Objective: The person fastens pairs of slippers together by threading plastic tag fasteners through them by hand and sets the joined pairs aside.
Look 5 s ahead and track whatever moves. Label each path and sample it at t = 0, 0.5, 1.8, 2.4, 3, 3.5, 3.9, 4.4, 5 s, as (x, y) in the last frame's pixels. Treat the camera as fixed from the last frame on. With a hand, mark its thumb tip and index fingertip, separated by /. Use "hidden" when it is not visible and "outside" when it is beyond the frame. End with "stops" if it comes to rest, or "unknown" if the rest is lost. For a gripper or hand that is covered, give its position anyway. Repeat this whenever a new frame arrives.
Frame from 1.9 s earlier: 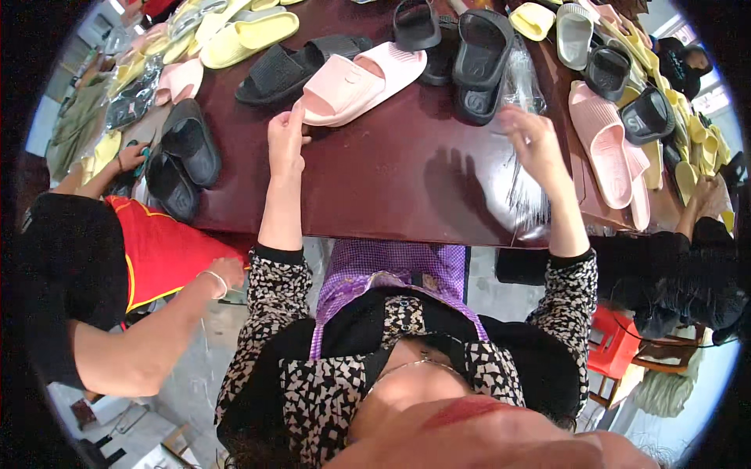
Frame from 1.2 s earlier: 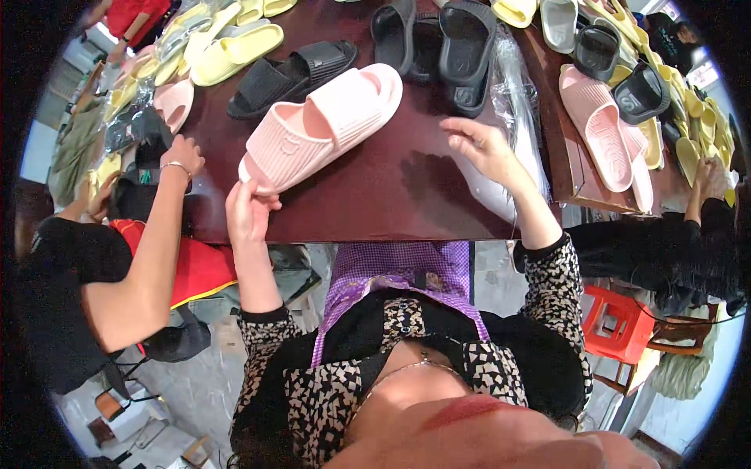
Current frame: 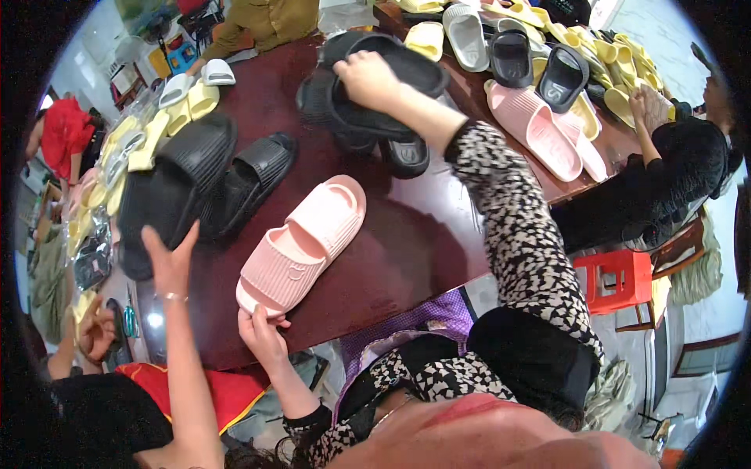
pink ribbed slipper: (290, 258) (286, 257) (283, 219) (314, 236) (295, 164) stops
pink ribbed slipper: (325, 218) (318, 224) (362, 149) (377, 198) (350, 157) stops
pair of black slippers: (381, 84) (512, 61) (453, 45) hidden hidden hidden hidden hidden hidden
left hand: (255, 304)/(258, 298) (255, 299)/(257, 293) (232, 263)/(236, 255) (279, 174)/(287, 184) (304, 166)/(298, 88) (299, 97)/(295, 32) (288, 101)/(283, 37) (283, 128)/(271, 60) (338, 107)/(326, 53)
right hand: (353, 78)/(348, 71) (516, 39)/(515, 27) (416, 128)/(410, 135) (372, 131)/(370, 131) (624, 139)/(608, 147) (630, 215)/(622, 221) (633, 227)/(626, 228) unknown

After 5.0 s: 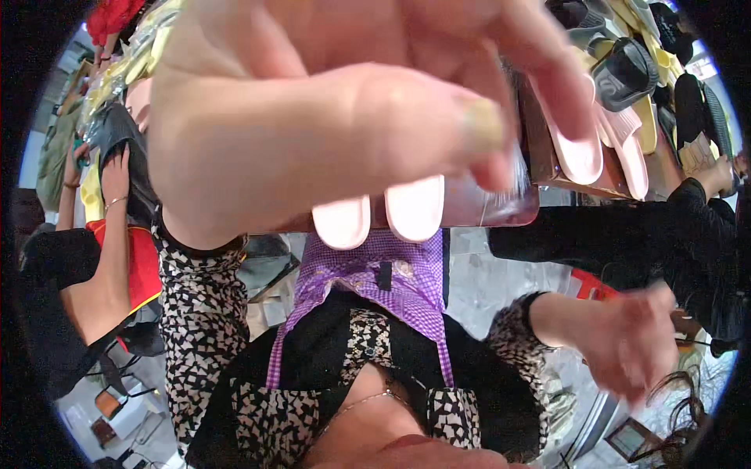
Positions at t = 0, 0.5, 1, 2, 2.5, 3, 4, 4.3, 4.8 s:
thin clear plastic tag fastener: hidden hidden hidden (450, 88) (236, 92) (256, 120) (443, 139) (436, 166) (408, 195)
left hand: (351, 93)/outside (292, 123)/(303, 71) (457, 189)/(468, 176) (439, 101)/(443, 102) (252, 99)/(256, 96) (239, 108)/(243, 108) (421, 150)/(430, 145) (385, 180)/(386, 169) (361, 216)/(368, 201)
right hand: (636, 389)/(642, 372) (469, 231)/(461, 213) (499, 214)/(499, 204) (475, 110)/(475, 77) (470, 101)/(472, 78) (488, 112)/(482, 84) (473, 90)/(462, 90) (498, 129)/(496, 137) (443, 172)/(457, 180)

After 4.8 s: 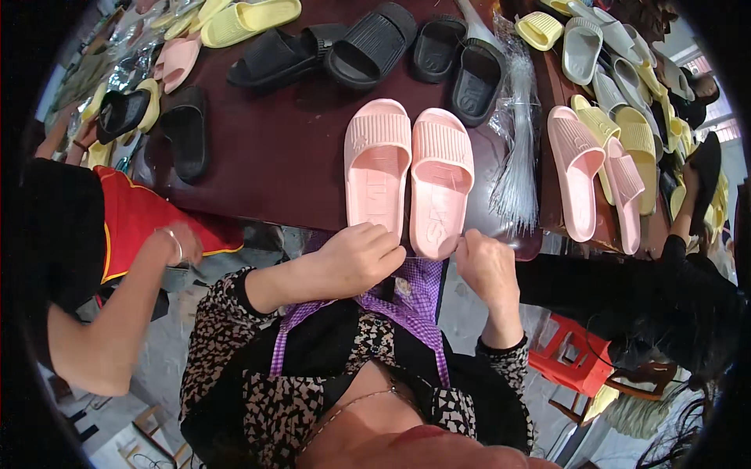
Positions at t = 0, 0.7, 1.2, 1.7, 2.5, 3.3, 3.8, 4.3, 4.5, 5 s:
thin clear plastic tag fastener: (429, 254) (430, 238) (443, 212) (434, 189) (436, 146) (386, 105) (427, 95) (435, 111) (436, 105) (427, 113)
left hand: (384, 266)/(395, 255) (387, 251)/(394, 240) (421, 253)/(415, 247) (404, 215)/(399, 211) (389, 186)/(395, 178) (392, 184)/(397, 173) (396, 154)/(406, 139) (429, 112)/(433, 108) (424, 108)/(427, 106) (417, 108)/(419, 108)
right hand: (464, 238)/(474, 248) (465, 224)/(474, 233) (462, 196)/(470, 206) (456, 190)/(466, 194) (462, 116)/(469, 118) (394, 106)/(388, 106) (429, 99)/(423, 96) (451, 104)/(444, 98) (459, 106)/(452, 99) (440, 127)/(439, 123)

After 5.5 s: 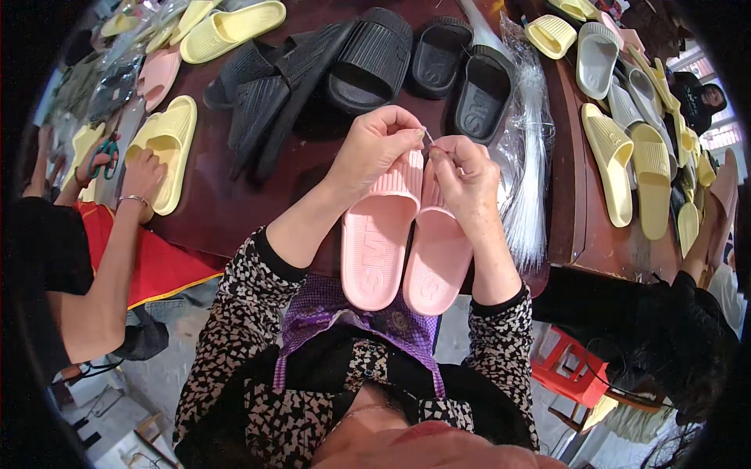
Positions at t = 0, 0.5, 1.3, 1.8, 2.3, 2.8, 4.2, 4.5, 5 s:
pink ribbed slipper: (380, 229) (380, 229) (380, 229) (556, 143) (657, 111) stops
pink ribbed slipper: (439, 239) (439, 239) (448, 227) (615, 150) (691, 151) stops
pair of black slippers: (462, 77) (462, 77) (462, 77) (462, 77) (467, 77) (475, 52) (666, 113) (669, 124) hidden
left hand: (419, 134)/(421, 132) (418, 145)/(421, 141) (391, 107)/(399, 102) (380, 98)/(389, 94) (390, 110)/(398, 106) (399, 115)/(407, 109) (394, 117)/(401, 112) (403, 118)/(409, 114) (241, 115)/(236, 100)
right hand: (439, 152)/(439, 146) (438, 153)/(437, 151) (415, 225)/(418, 211) (607, 144)/(605, 131) (494, 77)/(492, 64) (463, 29)/(476, 32) (679, 99)/(677, 92) (587, 59)/(583, 51) (364, 99)/(353, 82)

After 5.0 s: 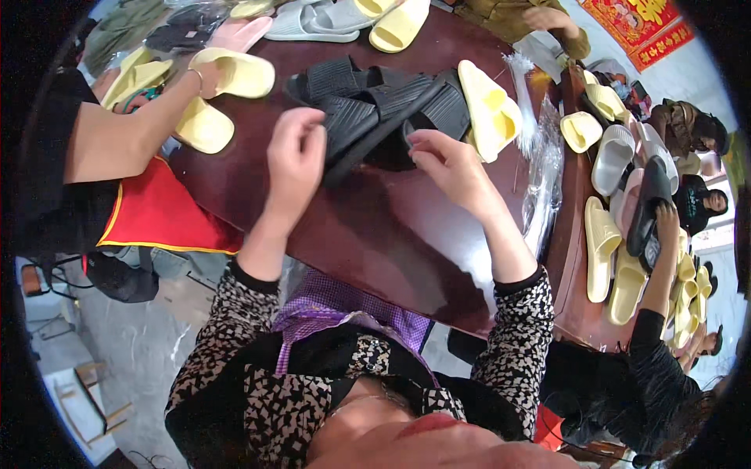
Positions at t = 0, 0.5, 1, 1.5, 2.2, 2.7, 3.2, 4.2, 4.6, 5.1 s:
black ribbed slipper: (345, 127) (354, 159) (386, 212) (367, 248) (396, 256) (392, 242) (410, 240) (394, 217) stops
black ribbed slipper: (393, 111) (404, 121) (442, 188) (508, 228) (447, 281) (444, 275) (483, 273) stops
pair of yellow slippers: hidden hidden hidden hidden hidden (483, 140) (488, 139) (572, 145) (632, 218) (606, 232)
left hand: (325, 130)/(326, 116) (351, 138)/(351, 124) (380, 229)/(379, 217) (341, 255)/(340, 251) (382, 238)/(384, 226) (382, 218)/(383, 206) (392, 209)/(401, 209) (352, 154)/(363, 156) (344, 153)/(355, 152) (339, 151)/(348, 148)
right hand: (419, 154)/(413, 136) (442, 160)/(438, 148) (507, 175)/(496, 173) (578, 235)/(573, 226) (476, 203)/(472, 200) (466, 189)/(468, 187) (497, 150)/(513, 147) (595, 133)/(613, 118) (639, 216)/(655, 196) (613, 235)/(629, 225)

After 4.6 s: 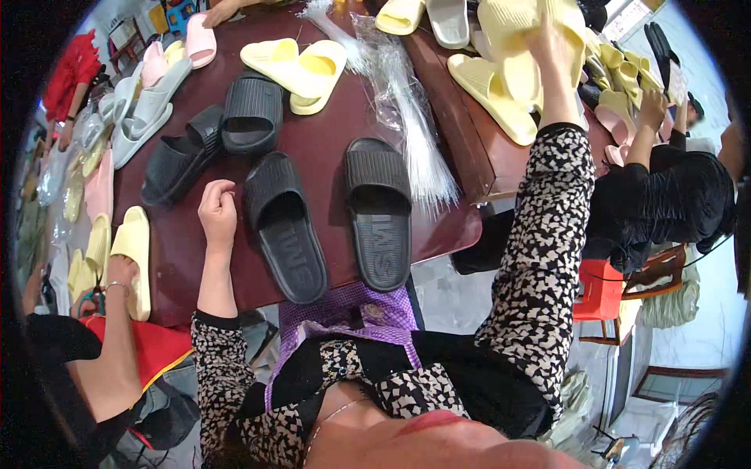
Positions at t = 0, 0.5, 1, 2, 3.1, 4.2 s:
pair of yellow slippers: (534, 41) (518, 71) (521, 57) stops
thin clear plastic tag fastener: hidden hidden hidden (369, 150) (344, 143) (315, 211)
left hand: (223, 193)/(229, 185) (221, 192)/(226, 184) (340, 214)/(348, 202) (346, 168)/(342, 152) (354, 149)/(357, 158) (304, 235)/(303, 233)
right hand: (540, 34)/(542, 5) (526, 69)/(536, 49) (407, 119)/(399, 108) (406, 99)/(403, 95) (395, 105)/(389, 98) (377, 179)/(363, 172)

